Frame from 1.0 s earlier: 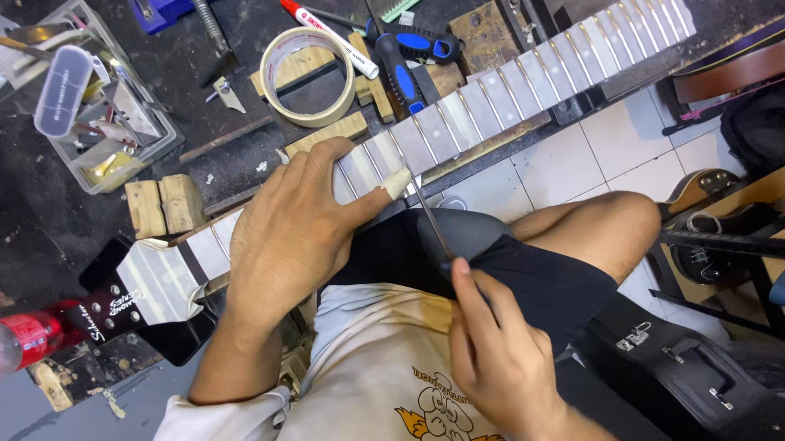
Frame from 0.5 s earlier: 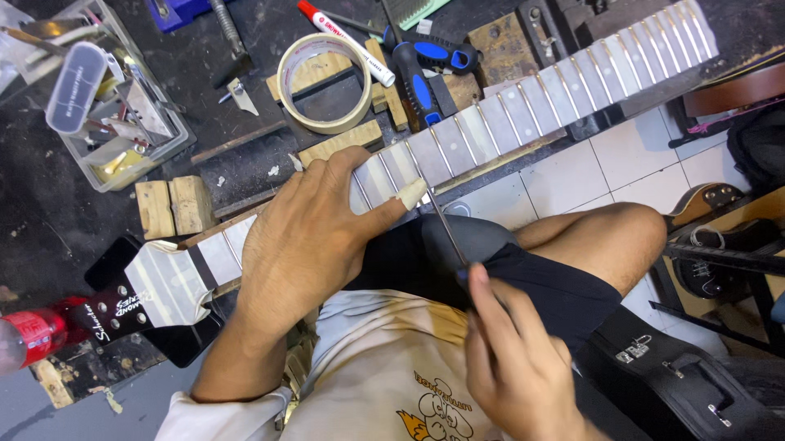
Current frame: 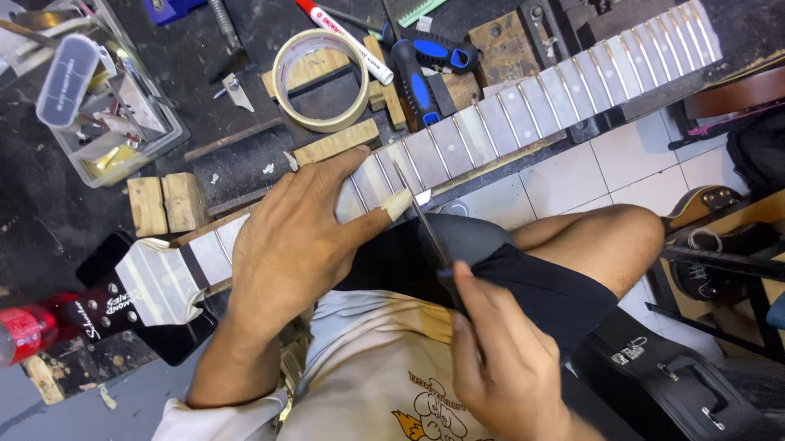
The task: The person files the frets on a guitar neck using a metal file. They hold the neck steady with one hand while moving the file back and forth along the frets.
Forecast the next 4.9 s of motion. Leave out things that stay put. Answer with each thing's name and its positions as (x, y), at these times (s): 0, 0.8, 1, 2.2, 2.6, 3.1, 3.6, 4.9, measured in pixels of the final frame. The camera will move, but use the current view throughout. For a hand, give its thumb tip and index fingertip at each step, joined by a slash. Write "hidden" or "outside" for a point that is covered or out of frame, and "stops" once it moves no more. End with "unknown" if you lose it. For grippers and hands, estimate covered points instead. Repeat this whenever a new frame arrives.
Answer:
metal file with blue-black handle: (437, 250) (427, 196) (454, 250) (425, 183) (426, 183) (460, 255) (461, 251) (438, 197)
left hand: (359, 216)/(390, 199) (350, 218)/(409, 191) (354, 216)/(405, 194) (350, 217)/(388, 190) (363, 213)/(391, 196) (369, 208)/(396, 194) (366, 215)/(396, 186) (366, 217)/(398, 202)
right hand: (463, 313)/(462, 268) (451, 265)/(451, 213) (480, 310)/(474, 262) (453, 255)/(449, 193) (453, 247)/(446, 185) (496, 309)/(478, 265) (495, 307)/(478, 257) (478, 265)/(467, 215)

